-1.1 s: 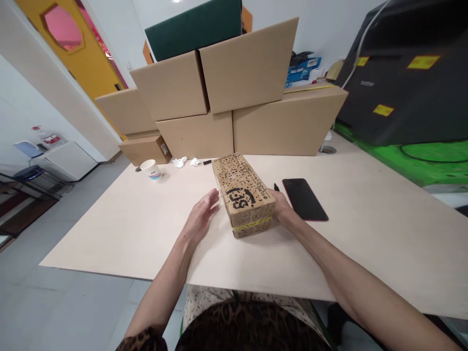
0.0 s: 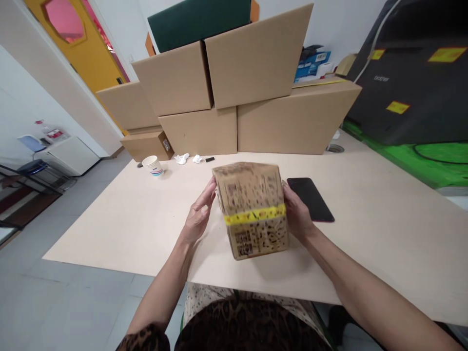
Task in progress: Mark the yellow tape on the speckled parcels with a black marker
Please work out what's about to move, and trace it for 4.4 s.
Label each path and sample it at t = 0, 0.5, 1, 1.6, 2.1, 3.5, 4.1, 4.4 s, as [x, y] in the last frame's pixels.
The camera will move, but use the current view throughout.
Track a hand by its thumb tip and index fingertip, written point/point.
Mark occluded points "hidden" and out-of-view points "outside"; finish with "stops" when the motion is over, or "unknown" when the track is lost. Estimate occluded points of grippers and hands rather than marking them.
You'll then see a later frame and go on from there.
speckled cardboard parcel with yellow tape: [251, 211] [239, 196] [245, 191] [231, 185] [252, 174] [224, 186] [228, 188] [233, 195]
left hand: [207, 208]/[216, 187] [216, 199]/[218, 183] [217, 200]/[216, 186] [214, 200]/[207, 180] [211, 200]/[213, 185] [194, 192]/[195, 180] [196, 187]/[195, 181] [201, 187]/[203, 185]
right hand: [278, 182]/[258, 180] [267, 186]/[252, 185] [267, 182]/[259, 176] [265, 183]/[258, 178] [266, 189]/[269, 173] [262, 189]/[257, 183] [265, 183]/[259, 185] [275, 196]/[276, 192]

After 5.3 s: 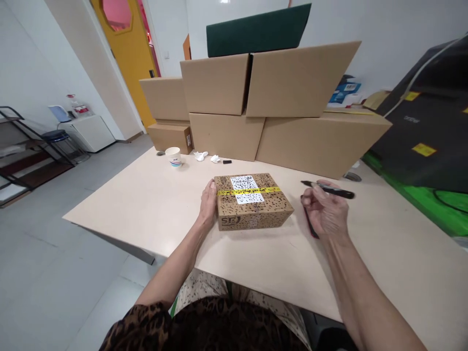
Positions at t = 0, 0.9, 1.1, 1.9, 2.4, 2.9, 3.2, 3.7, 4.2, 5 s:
black marker: [329, 190] [276, 191] [268, 191] [256, 191] [254, 190] [260, 186] [260, 188] [259, 190] [260, 188] [253, 189]
right hand: [314, 187]/[320, 183] [262, 188]/[263, 191] [247, 194]/[251, 190] [232, 194]/[241, 205] [230, 193]/[240, 204] [233, 188]/[241, 201] [234, 188]/[244, 202] [234, 190]/[247, 204] [234, 191]/[242, 203] [231, 191]/[238, 202]

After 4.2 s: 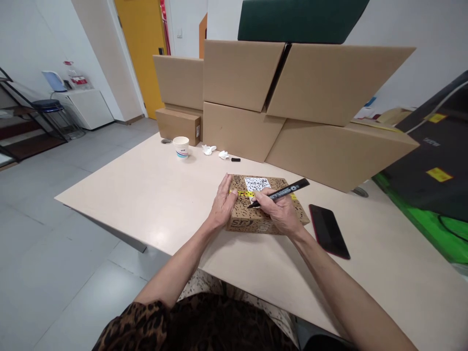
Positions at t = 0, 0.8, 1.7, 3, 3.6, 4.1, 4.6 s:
black marker: [279, 193] [271, 193] [269, 196] [283, 192] [277, 194] [283, 196] [285, 196]
right hand: [252, 193]/[256, 207] [248, 193]/[252, 205] [244, 198]/[247, 208] [256, 191]/[255, 204] [252, 194]/[255, 207] [258, 193]/[262, 208] [261, 194]/[264, 207]

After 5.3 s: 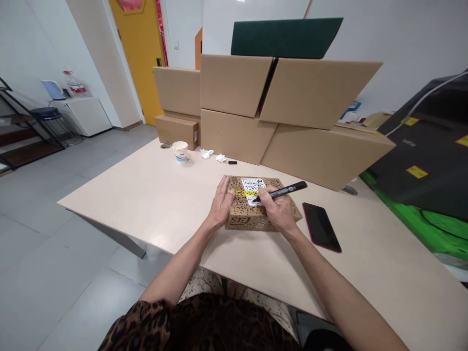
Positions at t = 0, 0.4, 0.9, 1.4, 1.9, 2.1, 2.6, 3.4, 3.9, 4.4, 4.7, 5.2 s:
black marker: [280, 192] [274, 189] [272, 185] [277, 185] [287, 187] [281, 188] [313, 189] [295, 226] stops
black smartphone with red case: [321, 227] [321, 227] [321, 227] [321, 227] [321, 227] [321, 227] [321, 227] [321, 227] [330, 226] [414, 279] hidden outside
left hand: [233, 190]/[230, 176] [232, 189]/[230, 176] [232, 190]/[229, 176] [233, 190]/[230, 176] [233, 190]/[230, 176] [232, 190]/[230, 176] [233, 190]/[230, 176] [221, 183]/[219, 175] [214, 181]/[213, 178] [186, 183]/[204, 172] [184, 206]/[213, 190] [275, 257]/[262, 237]
right hand: [258, 189]/[262, 202] [257, 186]/[262, 200] [254, 184]/[261, 198] [256, 182]/[263, 196] [262, 184]/[266, 197] [260, 187]/[266, 199] [287, 180]/[282, 189] [300, 215]/[301, 205] [302, 214]/[333, 213] unknown

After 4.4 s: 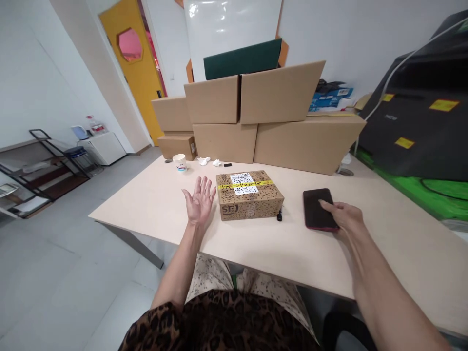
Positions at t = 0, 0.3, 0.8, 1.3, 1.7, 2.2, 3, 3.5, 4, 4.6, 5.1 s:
black smartphone with red case: [322, 216] [379, 252] [281, 242] [258, 218] [253, 214] [254, 213] [257, 212] [272, 227] [287, 242] [289, 245] [296, 249]
left hand: [185, 186]/[199, 175] [181, 202]/[204, 187] [254, 230]/[250, 220] [241, 209]/[237, 206] [241, 208]/[235, 199] [241, 206]/[235, 198] [238, 205]/[234, 198] [242, 218]/[240, 214] [245, 227]/[243, 224] [246, 231]/[243, 225] [248, 230]/[246, 224]

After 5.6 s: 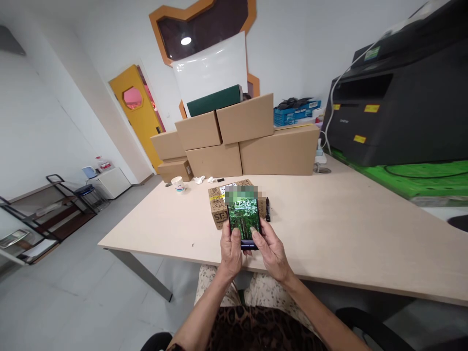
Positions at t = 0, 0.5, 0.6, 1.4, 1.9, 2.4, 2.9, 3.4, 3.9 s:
black smartphone with red case: [244, 220] [248, 220] [248, 221] [253, 223] [254, 223] [255, 223] stops
left hand: [238, 227]/[238, 226] [241, 226]/[243, 224] [241, 226]/[243, 225] [245, 227]/[248, 227] [247, 228]/[249, 227] [248, 228]/[249, 227] [248, 228]/[250, 227] [251, 227]/[252, 228] [252, 227]/[254, 227]
right hand: [253, 230]/[247, 217] [257, 230]/[250, 217] [257, 229]/[251, 217] [263, 229]/[255, 219] [264, 230]/[256, 221] [265, 230]/[256, 221] [266, 230]/[258, 221] [267, 230]/[260, 218] [270, 230]/[261, 219]

